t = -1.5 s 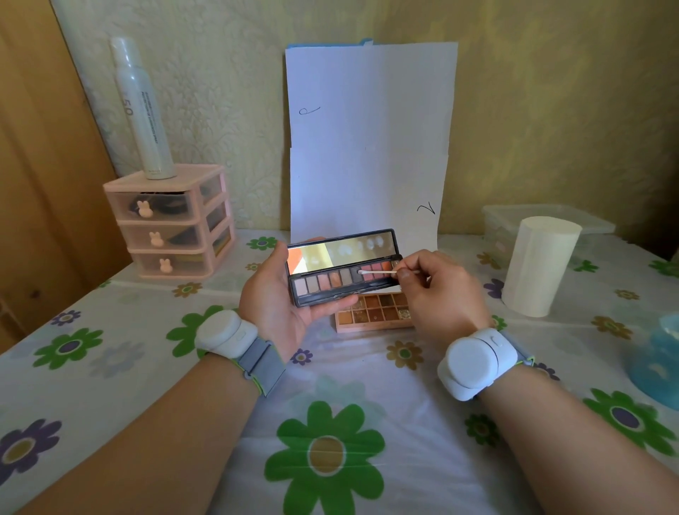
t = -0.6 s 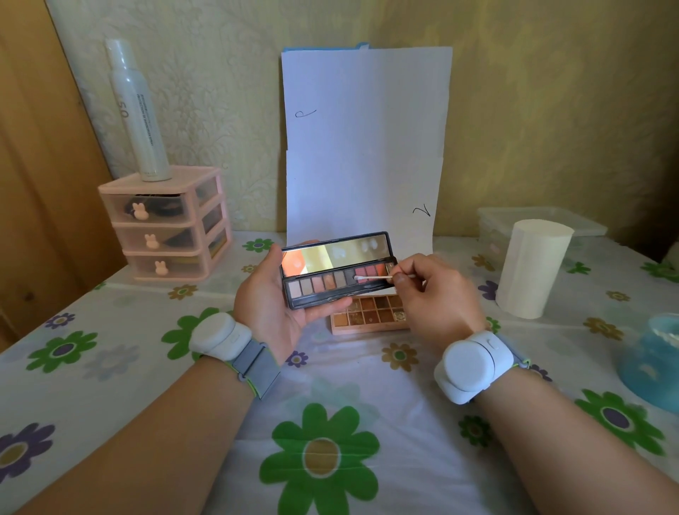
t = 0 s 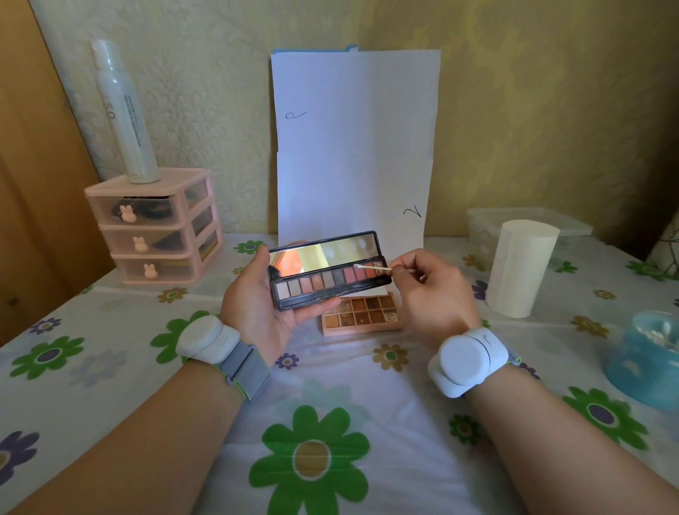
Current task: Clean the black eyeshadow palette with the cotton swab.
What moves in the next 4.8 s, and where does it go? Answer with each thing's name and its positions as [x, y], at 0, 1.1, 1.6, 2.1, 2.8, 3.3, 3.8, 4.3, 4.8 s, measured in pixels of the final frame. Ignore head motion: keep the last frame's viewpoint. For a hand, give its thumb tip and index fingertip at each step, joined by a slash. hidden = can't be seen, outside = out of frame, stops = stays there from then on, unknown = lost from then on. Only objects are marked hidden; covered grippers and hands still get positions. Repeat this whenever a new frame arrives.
cotton swab: [378, 268] [378, 269] [377, 270] [376, 274] [387, 267] [386, 271] [384, 274] [390, 267] [392, 271]
right hand: [401, 267]/[390, 272] [402, 266]/[391, 273] [402, 267]/[390, 273] [400, 270]/[389, 278] [409, 267]/[398, 273] [408, 268]/[398, 275] [407, 271]/[397, 277] [414, 266]/[402, 272] [416, 269]/[403, 275]

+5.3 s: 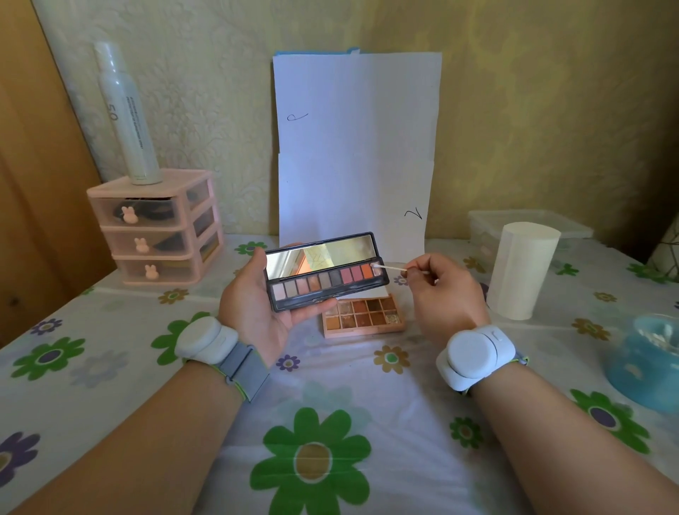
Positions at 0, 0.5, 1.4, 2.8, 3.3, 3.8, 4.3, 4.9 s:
cotton swab: [396, 268] [395, 269] [383, 272] [357, 282] [355, 284] [341, 290] [328, 297] [328, 297]
right hand: [419, 268]/[408, 274] [417, 268]/[405, 274] [401, 283]/[394, 286] [376, 296]/[372, 301] [374, 298]/[370, 302] [360, 304]/[356, 307] [347, 309]/[344, 314] [346, 309]/[344, 314]

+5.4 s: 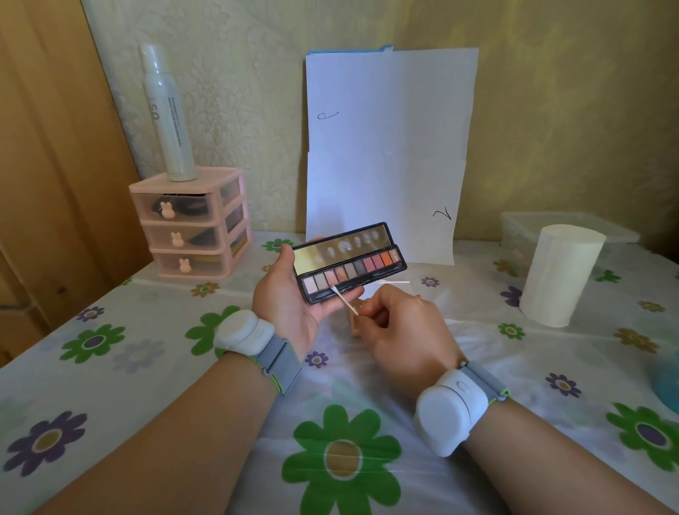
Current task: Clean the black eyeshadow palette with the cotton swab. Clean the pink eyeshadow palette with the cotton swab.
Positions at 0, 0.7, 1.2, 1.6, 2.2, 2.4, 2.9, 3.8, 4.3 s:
black eyeshadow palette: [348, 262] [349, 263] [350, 264] [352, 264] [316, 269] [295, 286] [281, 305] [255, 305] [255, 305]
pink eyeshadow palette: [358, 316] [358, 316] [358, 316] [358, 316] [358, 316] [358, 316] [358, 316] [358, 316] [402, 305]
cotton swab: [346, 302] [341, 304] [332, 308] [330, 309] [386, 271] [411, 263] [427, 259] [457, 251] [435, 280]
left hand: [293, 245]/[328, 252] [294, 245]/[327, 251] [293, 244]/[329, 252] [293, 246]/[331, 251] [265, 249]/[297, 252] [252, 257]/[282, 274] [242, 267]/[247, 287] [327, 278]/[332, 277] [358, 308]/[355, 295]
right hand: [363, 316]/[362, 320] [358, 316]/[357, 324] [349, 320]/[351, 330] [347, 321]/[348, 329] [404, 287]/[400, 290] [424, 283]/[415, 273] [440, 273]/[430, 262] [457, 250]/[450, 277] [436, 274]/[425, 294]

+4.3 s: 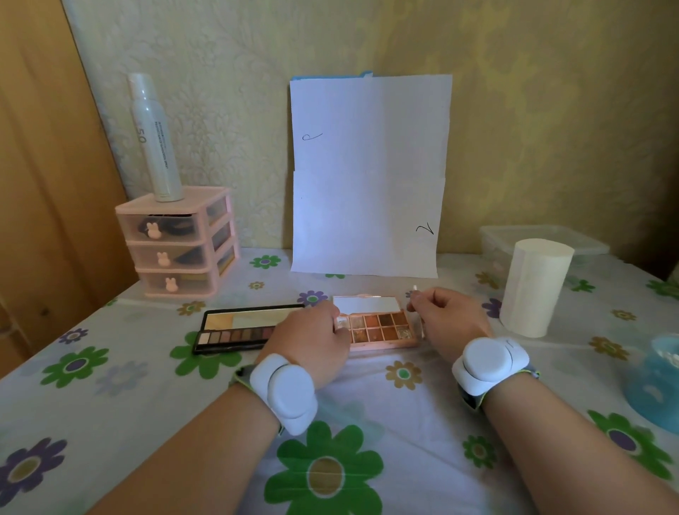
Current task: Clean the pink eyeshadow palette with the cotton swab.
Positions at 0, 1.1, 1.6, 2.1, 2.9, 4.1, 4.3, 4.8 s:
pink eyeshadow palette: [375, 323] [368, 300] [355, 303] [347, 298] [349, 293] stops
cotton swab: [416, 294] [420, 284] [425, 272] [360, 291] [345, 305] [349, 305] [346, 306] [351, 302]
left hand: [342, 324]/[339, 311] [340, 294]/[363, 299] [322, 284]/[355, 291] [317, 281]/[358, 293] stops
right hand: [417, 288]/[407, 309] [420, 274]/[404, 292] [427, 266]/[415, 289] [368, 304]/[363, 318] [353, 316]/[356, 329] [353, 317]/[360, 327] [351, 318]/[357, 328] [357, 315]/[362, 325]

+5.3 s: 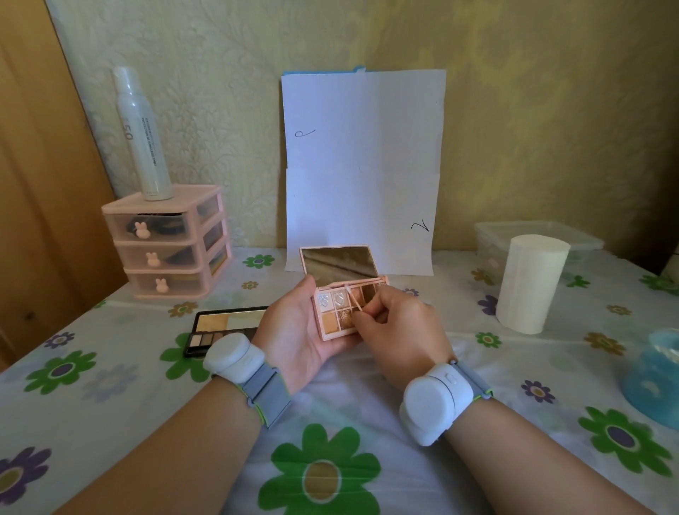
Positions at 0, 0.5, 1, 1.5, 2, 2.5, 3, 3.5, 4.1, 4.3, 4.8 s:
pink eyeshadow palette: [344, 291] [344, 290] [343, 289] [342, 288] [341, 287] [341, 287] [343, 287] [342, 289] [342, 288] [340, 287] [334, 280]
cotton swab: [354, 298] [370, 295] [370, 292] [369, 292] [369, 290] [376, 288] [385, 285] [385, 286] [384, 286] [364, 287] [328, 313]
left hand: [310, 276]/[352, 288] [309, 273]/[350, 286] [307, 274]/[348, 284] [306, 275]/[348, 283] [306, 274]/[344, 283] [304, 273]/[342, 281] [308, 273]/[345, 281] [307, 274]/[344, 281] [306, 273]/[344, 283] [303, 273]/[346, 281] [294, 271]/[335, 269]
right hand: [360, 311]/[365, 320] [375, 304]/[378, 316] [373, 301]/[376, 314] [372, 300]/[375, 314] [376, 301]/[378, 314] [381, 297]/[385, 310] [394, 290]/[392, 304] [395, 295]/[394, 308] [391, 292]/[394, 305] [369, 298]/[378, 310] [343, 327]/[338, 328]

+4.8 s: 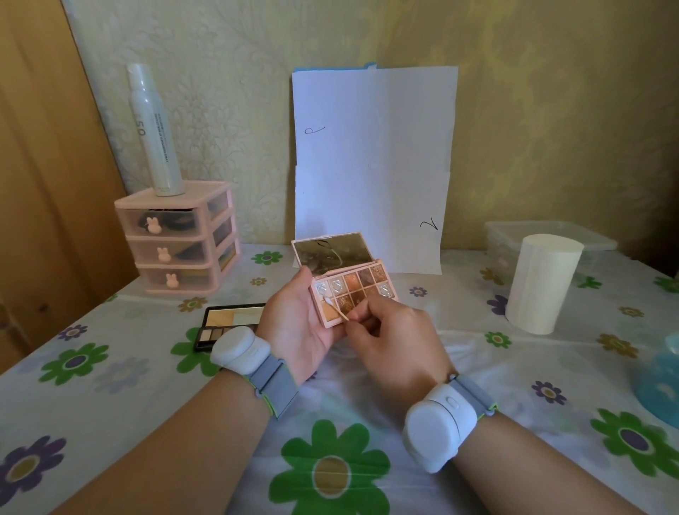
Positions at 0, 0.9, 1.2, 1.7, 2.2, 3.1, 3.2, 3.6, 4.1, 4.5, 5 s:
cotton swab: [337, 310] [331, 316] [345, 310] [338, 311] [342, 308] [359, 301] [363, 299] [362, 298] [370, 296] [375, 294] [386, 290]
right hand: [353, 324]/[347, 325] [342, 329]/[345, 333] [357, 324]/[357, 330] [351, 326]/[352, 331] [356, 324]/[355, 328] [371, 316]/[371, 321] [374, 314]/[373, 319] [374, 313]/[374, 319] [382, 308]/[381, 313] [387, 305]/[386, 311] [396, 303]/[393, 310]

